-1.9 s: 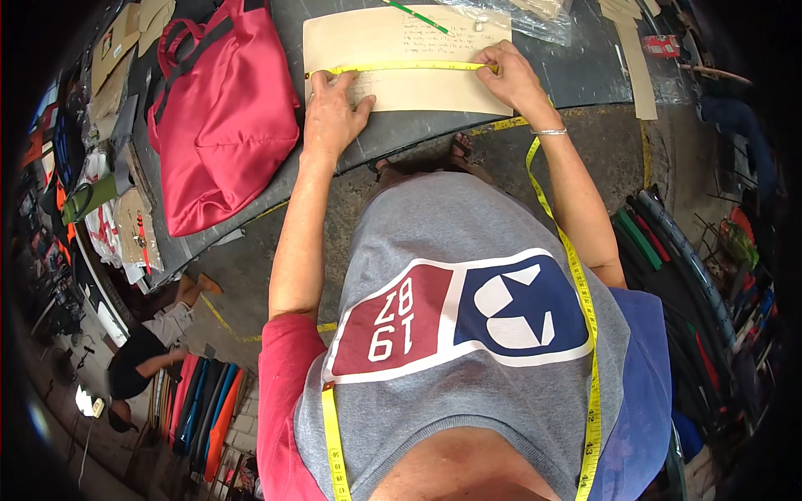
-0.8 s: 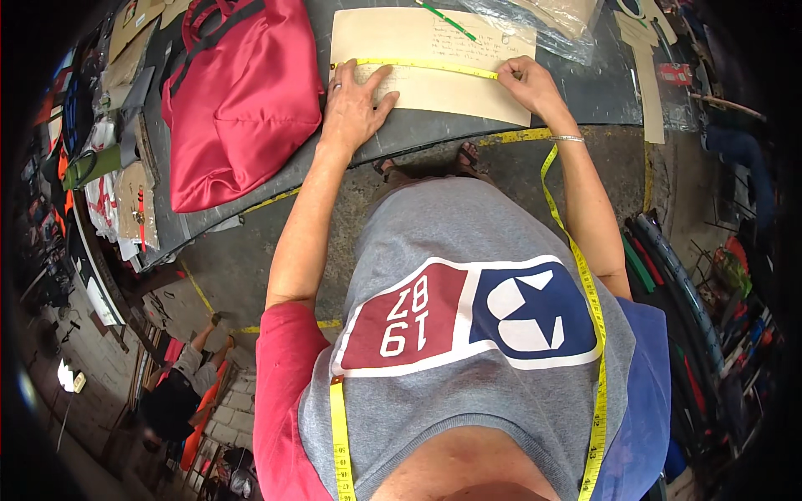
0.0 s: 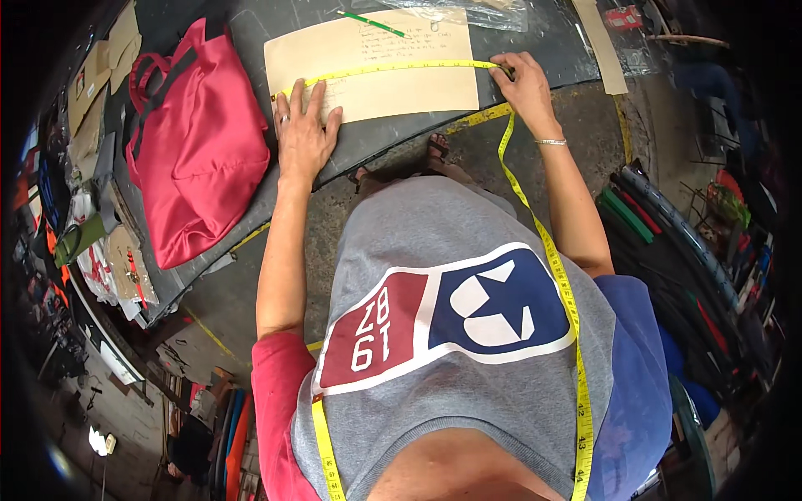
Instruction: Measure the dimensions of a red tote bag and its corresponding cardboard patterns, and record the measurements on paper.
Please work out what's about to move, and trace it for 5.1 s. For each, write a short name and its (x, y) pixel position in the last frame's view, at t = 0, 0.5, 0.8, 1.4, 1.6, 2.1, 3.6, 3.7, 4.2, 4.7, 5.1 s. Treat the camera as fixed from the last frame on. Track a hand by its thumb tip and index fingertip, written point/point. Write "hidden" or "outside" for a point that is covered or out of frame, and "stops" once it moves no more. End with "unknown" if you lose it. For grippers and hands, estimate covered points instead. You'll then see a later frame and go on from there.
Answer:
yellow measuring tape: (395, 66) (382, 61) (392, 54) (355, 59) (314, 65) (265, 79) outside outside outside stops
green pencil: (373, 23) (373, 23) (373, 23) (369, 28) (376, 27) (384, 26) (495, 48) (486, 47) (492, 33) (499, 9) outside
clear plastic bag: (470, 10) (470, 10) (470, 10) (470, 10) (470, 10) (470, 10) (470, 10) (470, 10) outside outside outside
left hand: (342, 110)/(325, 82) (343, 109)/(324, 82) (340, 112)/(319, 87) (341, 110)/(319, 90) (349, 108)/(327, 86) (356, 120)/(342, 92) (410, 66)/(395, 42) (411, 64)/(398, 38) (421, 30)/(416, 1) outside outside
right hand: (503, 69)/(501, 58) (501, 67)/(497, 59) (485, 63)/(485, 52) (407, 54)/(400, 46) (407, 46)/(402, 35) (413, 46)/(417, 37) (496, 65)/(484, 56) (490, 66)/(477, 54) (491, 48)/(488, 22) (498, 27)/(495, 8) (499, 10)/outside

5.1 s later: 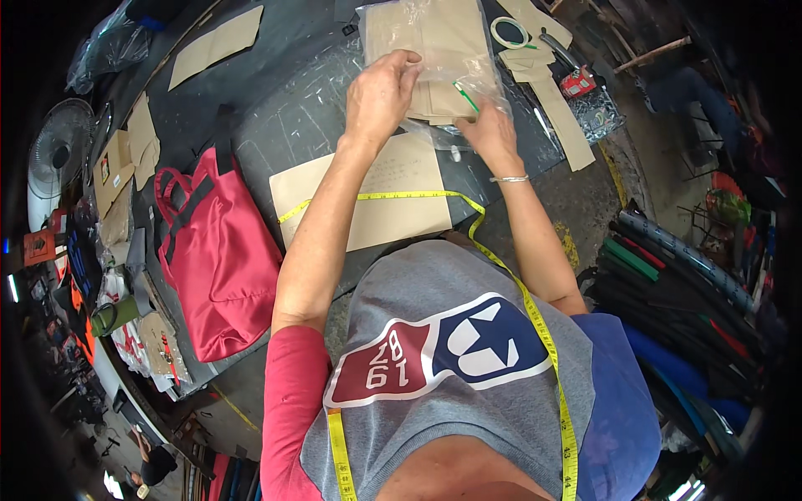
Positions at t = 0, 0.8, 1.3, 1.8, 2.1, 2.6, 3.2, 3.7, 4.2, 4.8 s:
green pencil: (467, 98) (495, 100) (517, 125) (561, 167) (532, 165) (547, 165) (580, 170) (569, 185) (565, 192) (525, 215)
clear plastic bag: (429, 60) (431, 64) (433, 66) (434, 74) (433, 81) (433, 87) (438, 82) (437, 85) (433, 87) (426, 91)
stack of cardboard patterns: (432, 65) (434, 64) (441, 81) (475, 107) (468, 108) (475, 128) (476, 150) (472, 158) (470, 158) (432, 160)
left hand: (422, 67)/(417, 59) (411, 127)/(397, 100) (415, 127)/(396, 95) (432, 138)/(411, 117) (460, 148)/(465, 129) (460, 169)/(466, 141) (435, 194)/(437, 165) (429, 198)/(433, 171) (429, 198)/(430, 170) (379, 176)/(386, 154)
right hand: (463, 118)/(478, 98) (486, 108)/(501, 103) (511, 126)/(510, 119) (538, 164)/(536, 152) (515, 168)/(523, 155) (533, 161)/(539, 160) (573, 158)/(573, 164) (562, 173)/(562, 176) (556, 180)/(557, 181) (504, 203)/(506, 205)

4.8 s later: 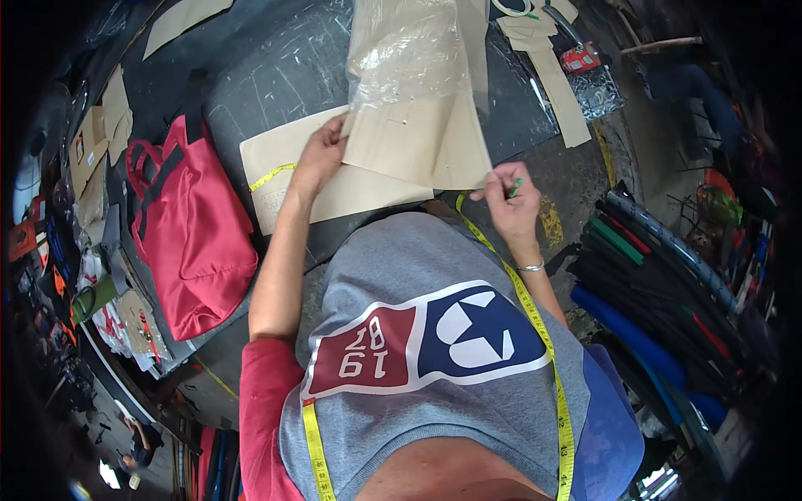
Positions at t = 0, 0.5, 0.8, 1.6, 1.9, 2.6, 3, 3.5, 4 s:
yellow measuring tape: (278, 169) (278, 169) (278, 169) (278, 169) (346, 161) (355, 157) (363, 146) stops
green pencil: (514, 189) (489, 184) (492, 174) (455, 91) (440, 130) (454, 128) (468, 114) stops
clear plastic bag: (414, 53) (406, 49) (405, 49) (404, 52) (396, 83) stops
stack of cardboard patterns: (416, 125) (395, 124) (394, 125) (407, 46) (412, 70) stops
left hand: (358, 141)/(366, 118) (327, 128)/(334, 111) (336, 121)/(340, 121) (360, 65)/(362, 52) (314, 179)/(300, 164) (306, 188)/(283, 170) stops
right hand: (492, 175)/(494, 177) (462, 175)/(467, 176) (467, 164)/(471, 166) (436, 98)/(441, 87) (431, 141)/(436, 123) (444, 156)/(455, 148) (458, 131)/(471, 130) stops

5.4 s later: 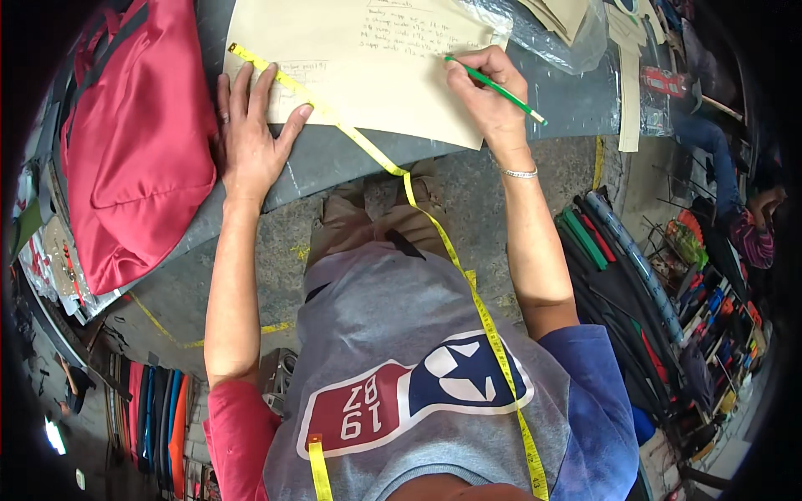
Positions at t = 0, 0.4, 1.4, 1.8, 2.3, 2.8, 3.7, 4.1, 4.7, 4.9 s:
green pencil: (496, 88) (490, 94) (493, 99) (501, 102) (500, 104) (505, 104) (508, 105) (513, 107) stops
right hand: (457, 63)/(468, 64) (450, 66)/(458, 71) (457, 70)/(464, 76) (465, 71)/(470, 76) (465, 71)/(471, 77) (467, 72)/(474, 79) (470, 74)/(477, 81) (473, 76)/(480, 82) (480, 78)/(487, 85) (482, 78)/(488, 85)

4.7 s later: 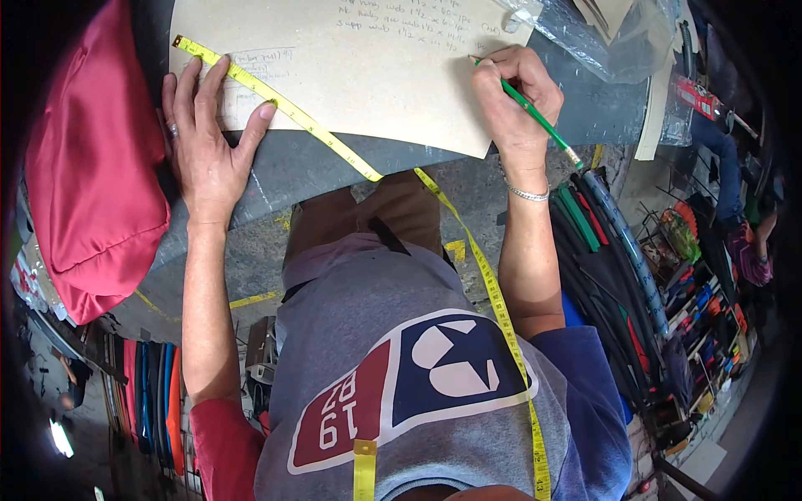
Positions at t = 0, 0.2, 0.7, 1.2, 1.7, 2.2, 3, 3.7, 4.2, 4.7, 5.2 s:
yellow measuring tape: (336, 143) (337, 139) (340, 129) (343, 120) (335, 114) (419, 241) stops
green pencil: (531, 110) (532, 108) (536, 112) (557, 110) (552, 82) (539, 78) (502, 62) (501, 63) (505, 65) (508, 75) (508, 71)
red tote bag: (96, 169) (96, 169) (96, 169) (96, 169) (96, 169) (90, 158) hidden hidden hidden (55, 210) (91, 221)
right hand: (492, 66)/(499, 75) (494, 66)/(501, 75) (497, 70)/(505, 80) (521, 60)/(524, 71) (518, 34)/(521, 49) (524, 26)/(522, 31) (481, 23)/(498, 11) (475, 26)/(498, 12) stops

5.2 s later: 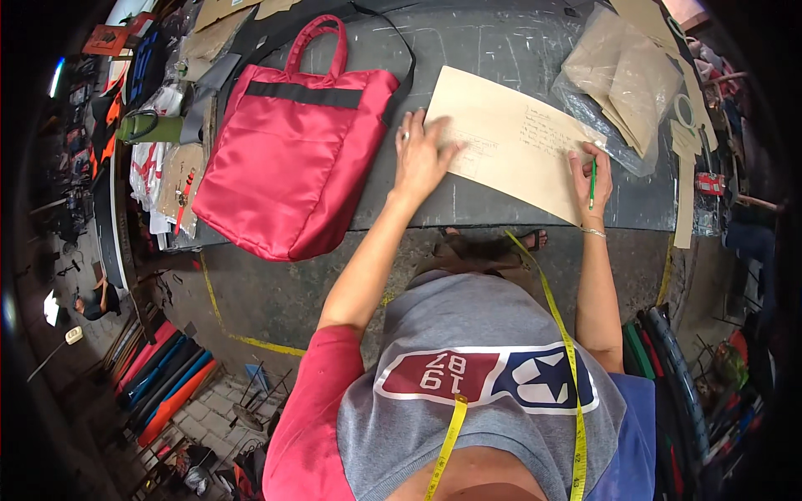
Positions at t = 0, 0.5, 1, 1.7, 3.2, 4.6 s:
green pencil: (593, 182) (584, 194) (571, 177) (568, 167) (570, 169) (577, 171)
left hand: (468, 151)/(455, 124) (463, 145)/(455, 117) (476, 126)/(458, 90) (481, 133)/(453, 92) (481, 133)/(453, 92) unknown
right hand: (576, 154)/(589, 147) (574, 163)/(573, 153) (547, 155)/(552, 154) (538, 145)/(545, 150) (542, 146)/(547, 151) (546, 148)/(551, 153)

